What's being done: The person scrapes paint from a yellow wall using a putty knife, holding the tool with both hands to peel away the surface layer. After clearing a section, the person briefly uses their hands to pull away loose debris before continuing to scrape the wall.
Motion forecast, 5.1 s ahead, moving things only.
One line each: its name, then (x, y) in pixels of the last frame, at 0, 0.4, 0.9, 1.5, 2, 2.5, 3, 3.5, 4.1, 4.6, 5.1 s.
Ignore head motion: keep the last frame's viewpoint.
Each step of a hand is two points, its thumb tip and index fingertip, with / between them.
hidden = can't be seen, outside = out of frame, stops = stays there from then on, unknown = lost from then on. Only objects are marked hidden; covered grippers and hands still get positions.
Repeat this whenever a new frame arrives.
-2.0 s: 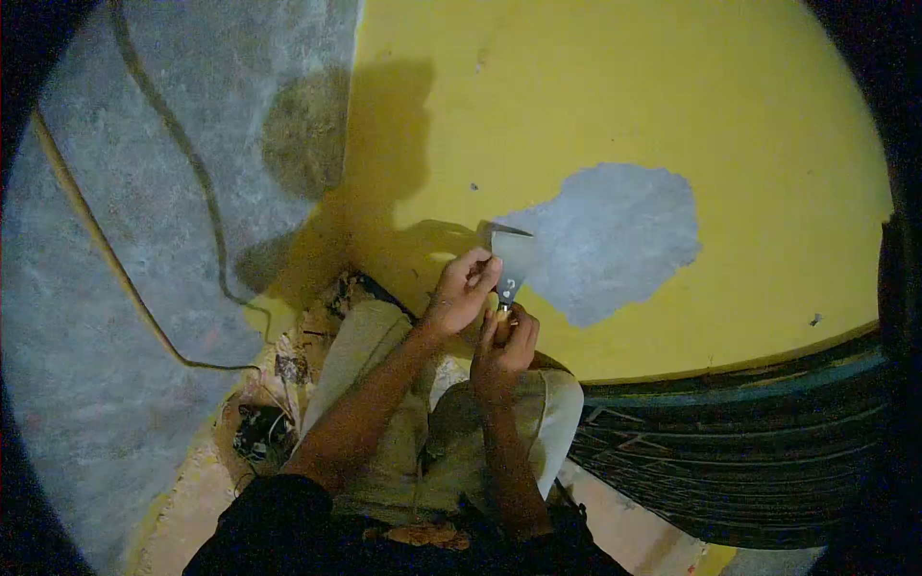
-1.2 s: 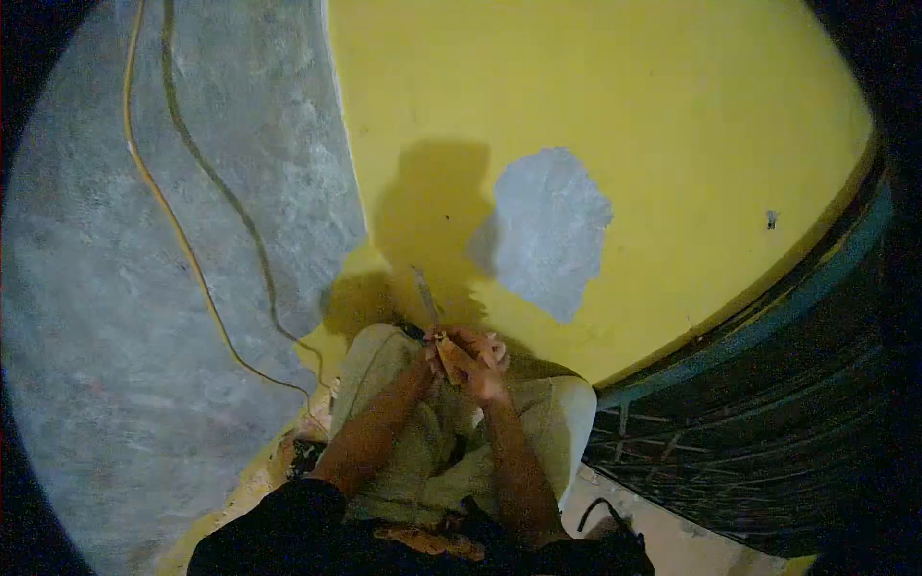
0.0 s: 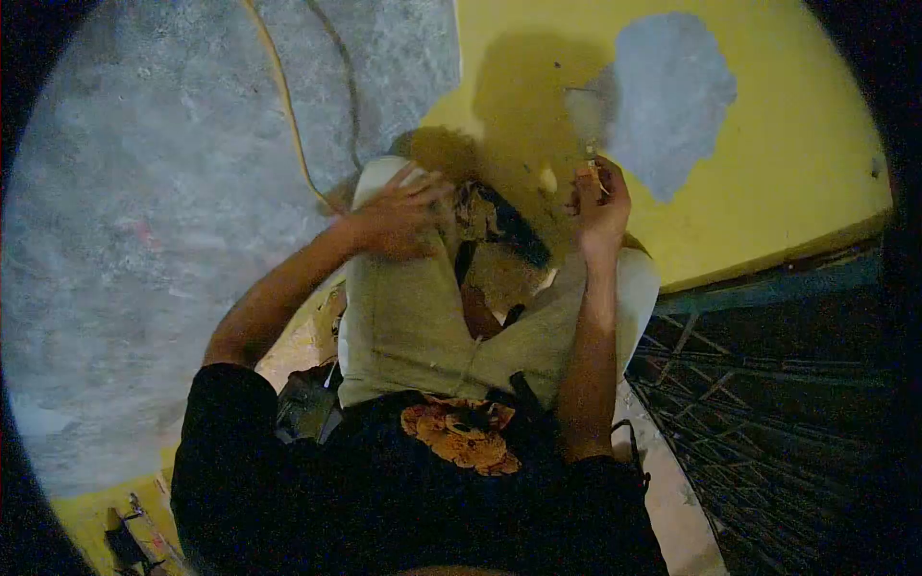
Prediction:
metal putty knife with wooden handle: (589, 141) (571, 118) (534, 96) (533, 80) (572, 141) (613, 133) (579, 134) (578, 141) (576, 142) (571, 135) (574, 142)
left hand: (437, 229)/(452, 200) (427, 183)/(441, 161) (550, 308)/(584, 291) (532, 106)/(552, 120) (610, 175)/(628, 211) (586, 112)/(621, 139) (573, 114)/(590, 137) (577, 128)/(587, 145) (574, 128)/(584, 143) (571, 124)/(584, 142) (576, 131)/(584, 149)
right hand: (584, 170)/(590, 161) (566, 142)/(572, 133) (533, 119)/(541, 112) (531, 105)/(535, 102) (580, 177)/(585, 154) (608, 155)/(617, 152) (570, 157)/(583, 157) (568, 161)/(582, 158) (567, 165)/(578, 165) (566, 154)/(575, 150) (562, 156)/(571, 164)

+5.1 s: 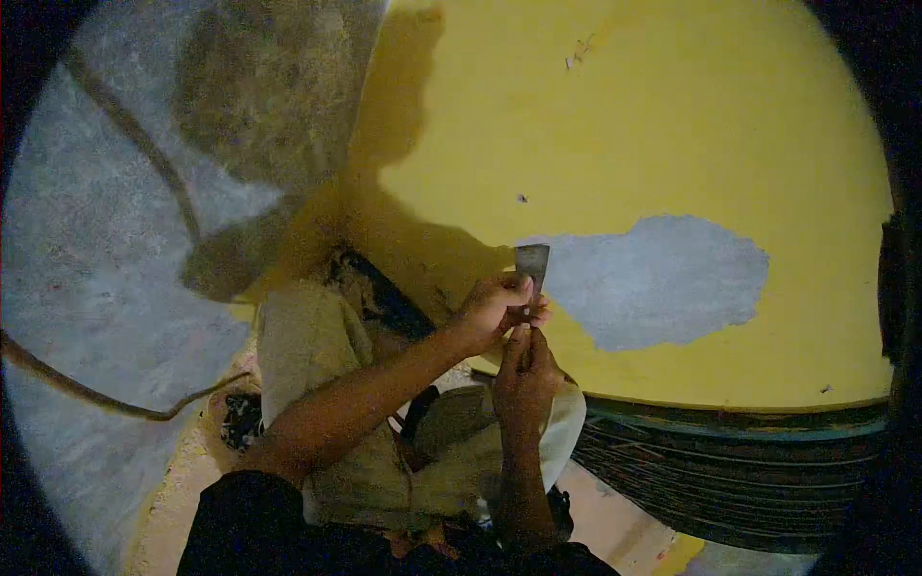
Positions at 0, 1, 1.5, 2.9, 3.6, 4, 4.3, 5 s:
metal putty knife with wooden handle: (529, 300) (516, 286) (534, 297) (511, 269) (533, 299) (542, 302) (545, 296) (506, 254)
left hand: (530, 278)/(536, 301) (506, 263)/(514, 261) (527, 264)/(537, 289) (496, 241)/(513, 253) (531, 265)/(538, 283) (540, 275)/(544, 286) (544, 268)/(544, 284) (498, 224)/(514, 246)
right hand: (520, 333)/(525, 331) (514, 325)/(525, 315) (527, 333)/(540, 325) (526, 307)/(541, 293) (531, 328)/(529, 326) (540, 333)/(536, 332) (542, 326)/(538, 328) (501, 279)/(510, 288)

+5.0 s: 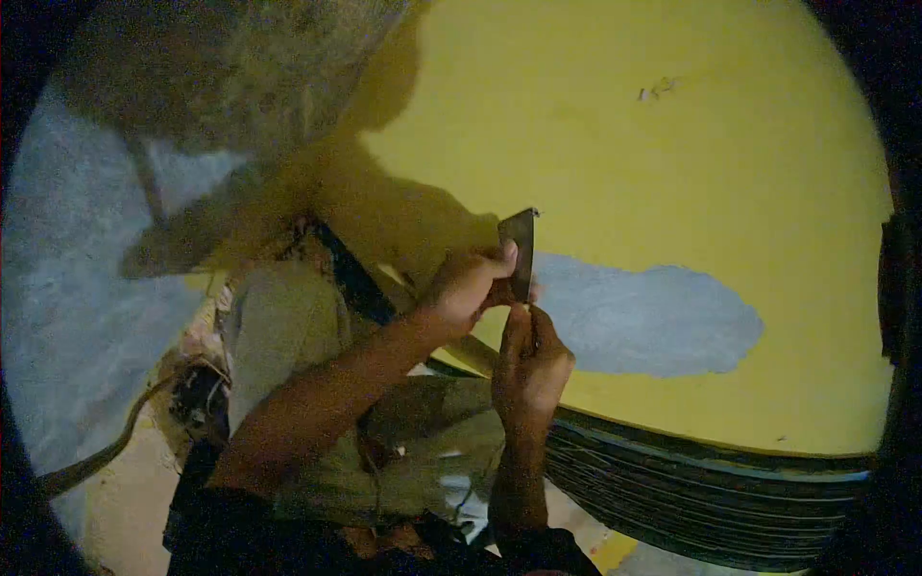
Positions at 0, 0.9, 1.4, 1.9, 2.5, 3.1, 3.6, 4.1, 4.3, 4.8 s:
metal putty knife with wooden handle: (520, 278) (533, 319) (534, 317) (518, 301) (535, 333) (531, 320) (536, 315) (531, 301) (532, 307) (557, 326)
left hand: (515, 243)/(524, 267) (532, 284)/(538, 303) (538, 283)/(537, 298) (525, 273)/(517, 286) (535, 306)/(541, 319) (534, 286)/(538, 307) (539, 294)/(541, 321) (524, 264)/(534, 293) (533, 283)/(534, 305) (558, 298)/(558, 314)
right hand: (519, 308)/(520, 314) (530, 359)/(538, 348) (531, 353)/(530, 356) (520, 342)/(524, 327) (529, 371)/(540, 370) (522, 360)/(537, 349) (531, 352)/(546, 340) (527, 345)/(542, 332) (524, 347)/(531, 333) (555, 360)/(553, 354)

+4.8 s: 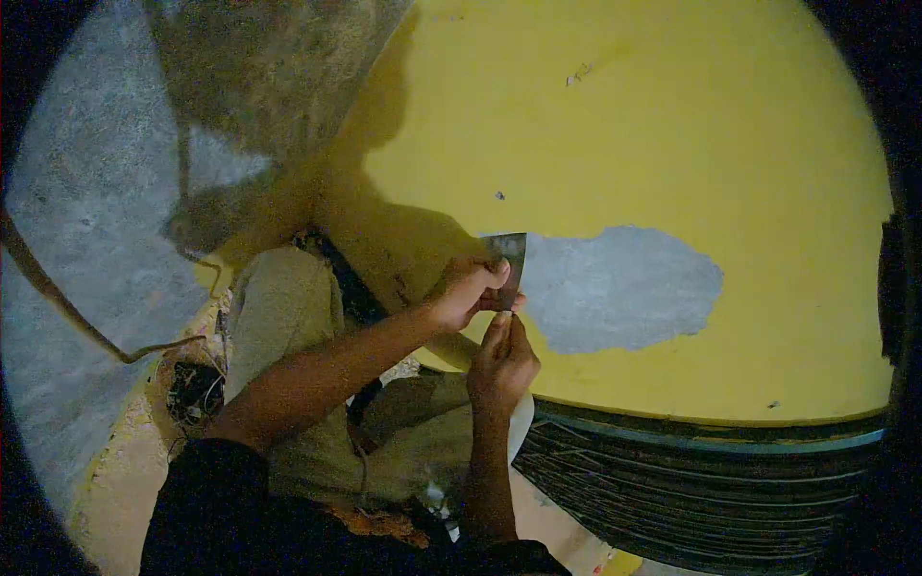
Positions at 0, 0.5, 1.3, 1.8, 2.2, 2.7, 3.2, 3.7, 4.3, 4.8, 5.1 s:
metal putty knife with wooden handle: (507, 289) (507, 292) (494, 255) (494, 290) (503, 284) (494, 284) (469, 261) (483, 290) (485, 283) stops
left hand: (508, 265)/(512, 282) (505, 263)/(514, 282) (487, 232)/(501, 255) (499, 263)/(505, 290) (503, 261)/(510, 278) (495, 261)/(501, 281) (467, 238)/(478, 262) (484, 266)/(496, 285) (489, 257)/(490, 277) (485, 259)/(484, 280) (485, 250)/(487, 280)
right hand: (502, 317)/(504, 317) (505, 323)/(505, 328) (496, 286)/(497, 292) (485, 319)/(486, 326) (499, 307)/(496, 319) (487, 313)/(487, 324) (463, 291)/(465, 295) (478, 322)/(500, 315) (472, 307)/(470, 325) (467, 307)/(468, 323) (465, 302)/(469, 323)

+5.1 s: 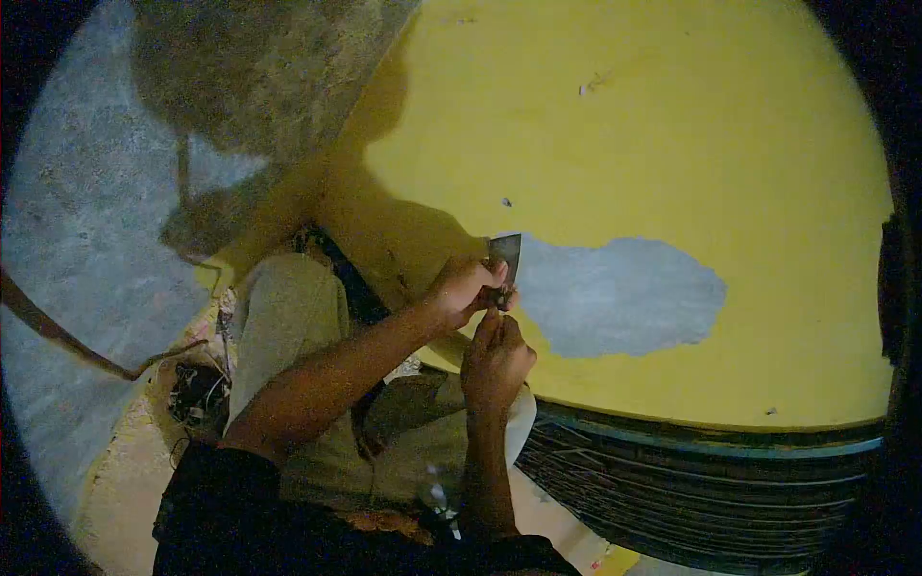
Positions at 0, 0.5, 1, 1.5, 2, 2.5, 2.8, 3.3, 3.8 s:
metal putty knife with wooden handle: (501, 289) (509, 277) (523, 311) (543, 305) (526, 275) (588, 317) (585, 313) (597, 318) (581, 264)
left hand: (506, 260)/(507, 288) (500, 250)/(513, 266) (531, 286)/(527, 302) (549, 281)/(542, 293) (524, 249)/(528, 273) (588, 283)/(588, 304) (581, 280)/(581, 298) (592, 281)/(591, 304) (578, 240)/(583, 262)
right hand: (489, 311)/(491, 331) (517, 308)/(523, 316) (523, 341)/(513, 341) (538, 331)/(532, 341) (524, 307)/(519, 316) (593, 352)/(583, 364) (592, 347)/(580, 362) (608, 356)/(592, 369) (599, 319)/(590, 330)

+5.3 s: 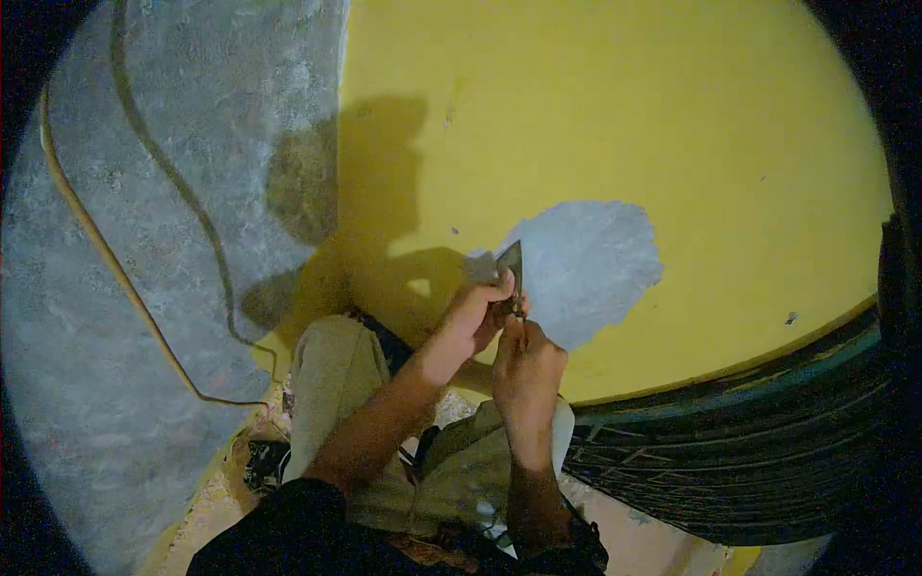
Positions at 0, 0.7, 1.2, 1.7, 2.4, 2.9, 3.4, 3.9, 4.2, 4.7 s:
metal putty knife with wooden handle: (516, 298) (499, 284) (505, 292) (509, 295) (463, 264) (527, 294) (515, 292) (517, 286) (463, 238) (518, 292)
left hand: (508, 272)/(516, 288) (495, 270)/(501, 278) (506, 266)/(512, 288) (503, 267)/(509, 285) (454, 242)/(469, 261) (481, 290)/(469, 281) (508, 261)/(521, 275) (515, 258)/(526, 273) (457, 215)/(472, 235) (512, 262)/(519, 274)
right hand: (512, 320)/(514, 340) (510, 309)/(511, 326) (498, 314)/(498, 330) (510, 316)/(508, 334) (460, 287)/(466, 291) (530, 332)/(547, 313) (514, 328)/(517, 329) (516, 315)/(516, 328) (471, 269)/(480, 281) (516, 319)/(520, 327)

